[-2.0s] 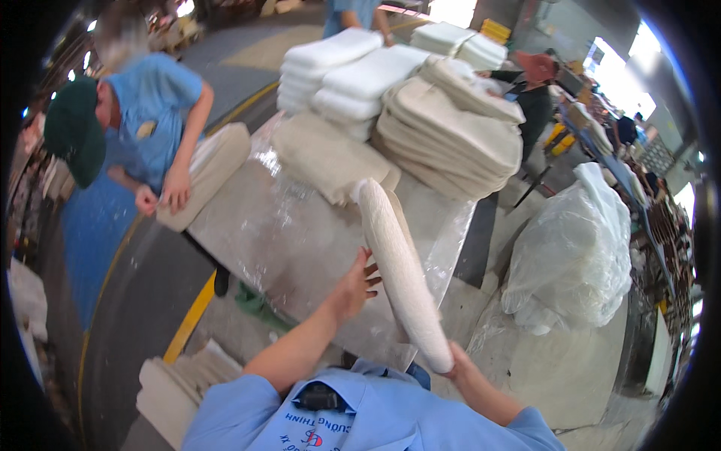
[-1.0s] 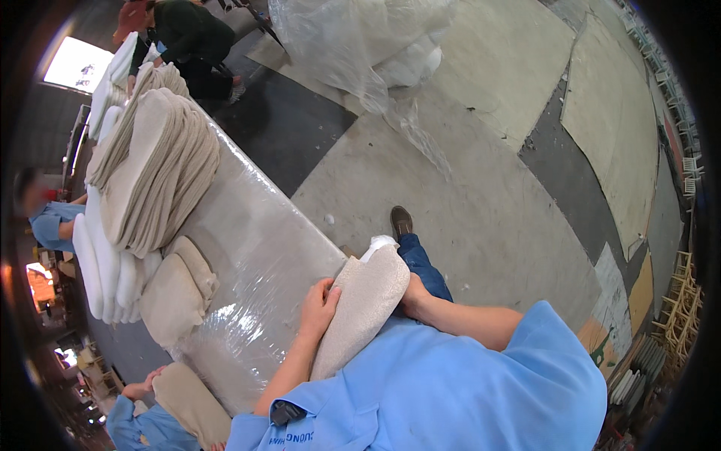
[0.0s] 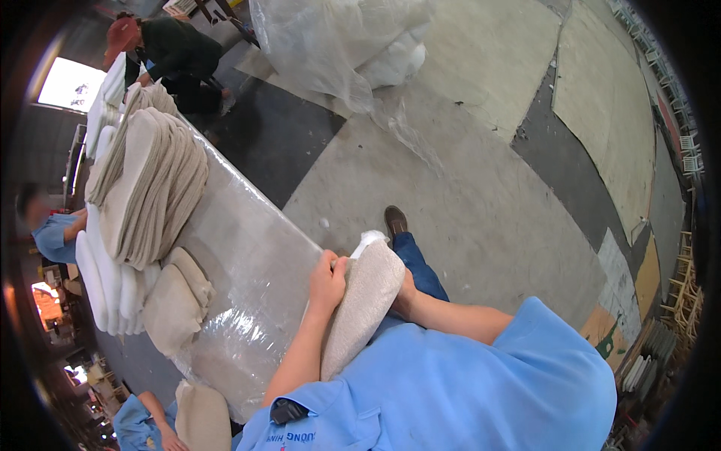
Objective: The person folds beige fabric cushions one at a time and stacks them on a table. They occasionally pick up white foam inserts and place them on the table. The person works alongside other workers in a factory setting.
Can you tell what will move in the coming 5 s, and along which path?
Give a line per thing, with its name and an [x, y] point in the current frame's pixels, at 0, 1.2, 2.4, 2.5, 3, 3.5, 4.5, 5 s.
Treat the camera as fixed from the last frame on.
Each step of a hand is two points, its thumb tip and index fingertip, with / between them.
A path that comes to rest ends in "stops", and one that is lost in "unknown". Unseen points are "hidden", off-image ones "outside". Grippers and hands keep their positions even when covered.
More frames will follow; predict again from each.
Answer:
beige fabric cushion with white filling: [362, 307] [363, 309] [362, 308] [365, 310] [379, 318] [392, 319] [383, 315] [379, 324]
left hand: [346, 261]/[340, 264] [350, 244]/[350, 241] [375, 247]/[375, 255] [376, 248]/[376, 255] [377, 247]/[374, 250] [374, 245]/[375, 252] [376, 235]/[372, 253] [392, 242]/[391, 258]
right hand: [379, 262]/[373, 258] [383, 252]/[376, 261] [395, 239]/[388, 246] [402, 248]/[392, 257] [389, 245]/[380, 260] [381, 249]/[382, 259] [400, 245]/[384, 257] [395, 250]/[384, 260]

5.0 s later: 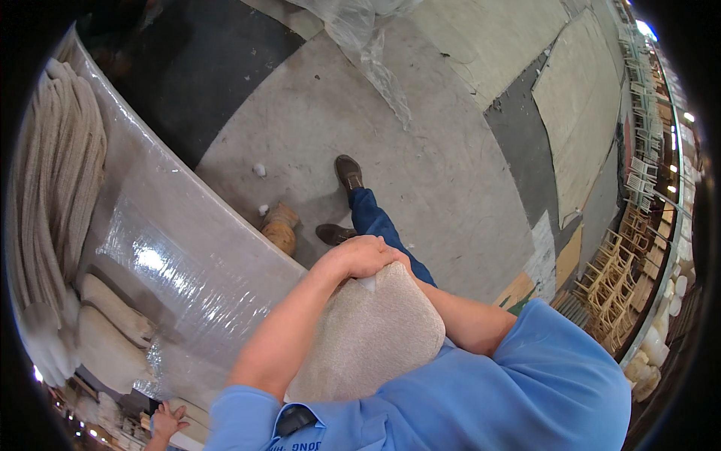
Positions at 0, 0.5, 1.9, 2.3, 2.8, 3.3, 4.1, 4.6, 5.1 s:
beige fabric cushion with white filling: [370, 336] [393, 340] [376, 312] [346, 317] [338, 309] [364, 320] [379, 336] [306, 310] [312, 308]
left hand: [396, 251]/[384, 261] [376, 254]/[369, 267] [379, 237]/[371, 251] [357, 232]/[361, 247] [334, 212]/[338, 225] [339, 224]/[340, 199] [365, 262]/[360, 208] [228, 254]/[250, 215] [197, 198]/[224, 149]
right hand: [375, 236]/[360, 248] [359, 240]/[359, 255] [358, 230]/[358, 243] [339, 229]/[328, 243] [324, 203]/[317, 209] [405, 198]/[378, 196] [442, 237]/[404, 188] [276, 141]/[235, 150] [315, 109]/[242, 103]

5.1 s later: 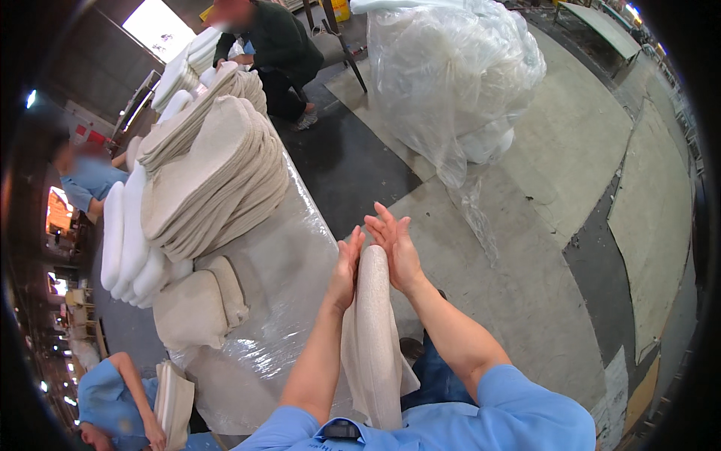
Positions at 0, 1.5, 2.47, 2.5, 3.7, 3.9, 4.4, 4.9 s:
beige fabric cushion with white filling: [375, 336] [360, 306] [354, 343] [353, 344] [352, 348] [303, 359] [257, 419] [237, 420]
left hand: [340, 238]/[359, 228] [311, 214]/[332, 197] [365, 395]/[343, 370] [363, 394]/[342, 370] [340, 384]/[312, 361] [314, 409]/[271, 392] [347, 430]/[235, 426] [202, 438]/[184, 381]
right hand: [408, 212]/[375, 205] [387, 210]/[367, 196] [327, 249]/[330, 257] [324, 261]/[330, 263] [344, 216]/[327, 239] [272, 223]/[262, 250] [162, 308]/[162, 339] [164, 363]/[155, 344]

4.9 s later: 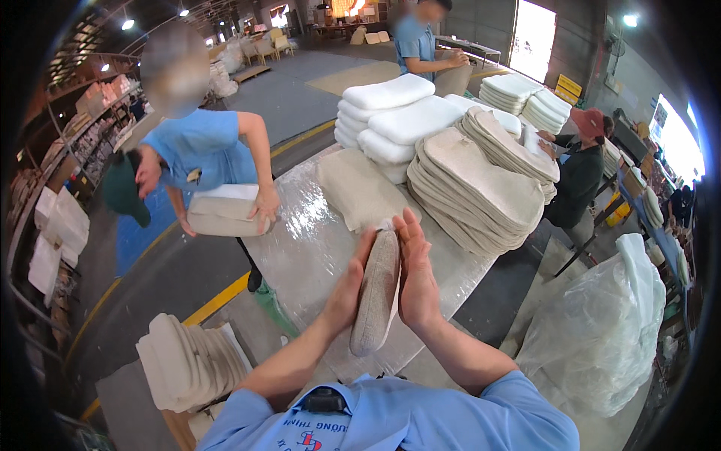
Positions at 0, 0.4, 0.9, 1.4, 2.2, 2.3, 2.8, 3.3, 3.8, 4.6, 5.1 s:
beige fabric cushion with white filling: [377, 293] [366, 286] [361, 284] [352, 279] [341, 299] [342, 303] [345, 295] [337, 282] [325, 283] [338, 287] [399, 268]
left hand: [355, 267]/[371, 232] [362, 245]/[373, 220] [337, 214]/[370, 204] [332, 214]/[344, 200] [309, 226]/[344, 214] [320, 225]/[347, 213] [317, 297]/[326, 258] [323, 280]/[319, 248] [312, 285]/[303, 254] [307, 268]/[317, 239] [375, 250]/[382, 236]
right hand: [431, 242]/[408, 212] [392, 264]/[383, 219] [399, 218]/[381, 194] [379, 232]/[378, 197] [378, 218]/[359, 203] [371, 224]/[355, 202] [379, 278]/[367, 234] [361, 291]/[347, 241] [335, 278]/[324, 242] [355, 258]/[345, 225] [423, 256]/[395, 249]

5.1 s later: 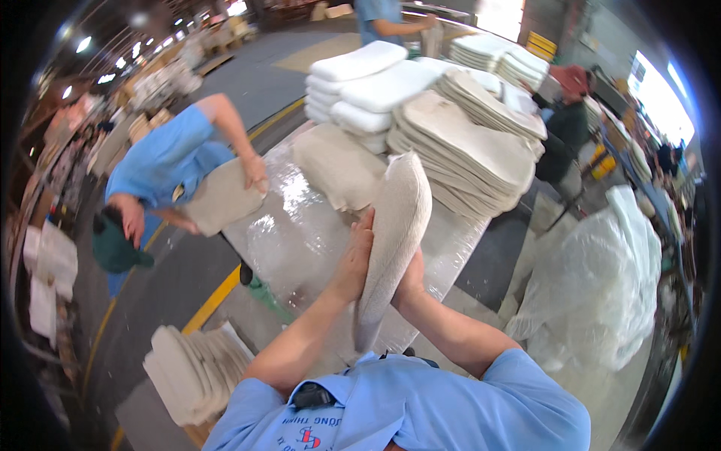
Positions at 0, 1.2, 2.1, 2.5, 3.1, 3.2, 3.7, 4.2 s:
beige fabric cushion with white filling: [392, 245] [422, 313] [400, 312] [399, 318] [368, 311] [362, 304] [349, 314] [360, 314]
left hand: [365, 231]/[370, 213] [470, 274]/[476, 273] [400, 301]/[408, 289] [345, 337]/[360, 310] [357, 243]/[356, 224] [339, 247]/[342, 236] [335, 280]/[353, 276] [367, 297]/[369, 292]
right hand: [416, 229]/[385, 225] [478, 292]/[476, 281] [446, 295]/[462, 289] [491, 274]/[482, 278] [371, 366]/[392, 348] [364, 365]/[386, 337] [356, 291]/[354, 272] [372, 280]/[369, 269]

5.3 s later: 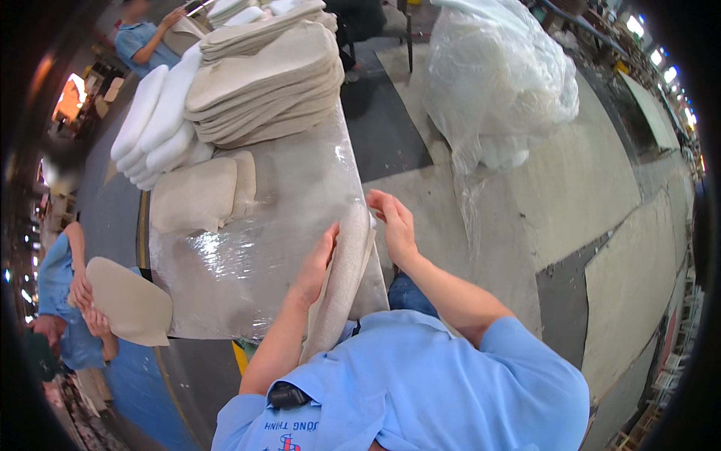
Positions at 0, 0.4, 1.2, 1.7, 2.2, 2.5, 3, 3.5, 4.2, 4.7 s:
beige fabric cushion with white filling: [342, 282] [339, 280] [344, 277] [351, 285] [339, 283] [332, 282] [361, 286] [367, 290] [363, 289] [370, 284]
left hand: [331, 236]/[341, 224] [331, 245]/[336, 244] [345, 283]/[340, 255] [342, 265]/[345, 261] [337, 276]/[339, 275] [333, 278]/[336, 279] [349, 257]/[335, 244] [343, 248]/[340, 255] [347, 250]/[336, 259] [350, 253]/[343, 266]
right hand: [385, 196]/[370, 193] [351, 198]/[347, 211] [376, 188]/[362, 199] [373, 187]/[362, 212] [403, 191]/[391, 202] [389, 220]/[379, 228] [395, 239]/[381, 238] [407, 207]/[401, 208] [358, 246]/[359, 241] [354, 245]/[355, 238]

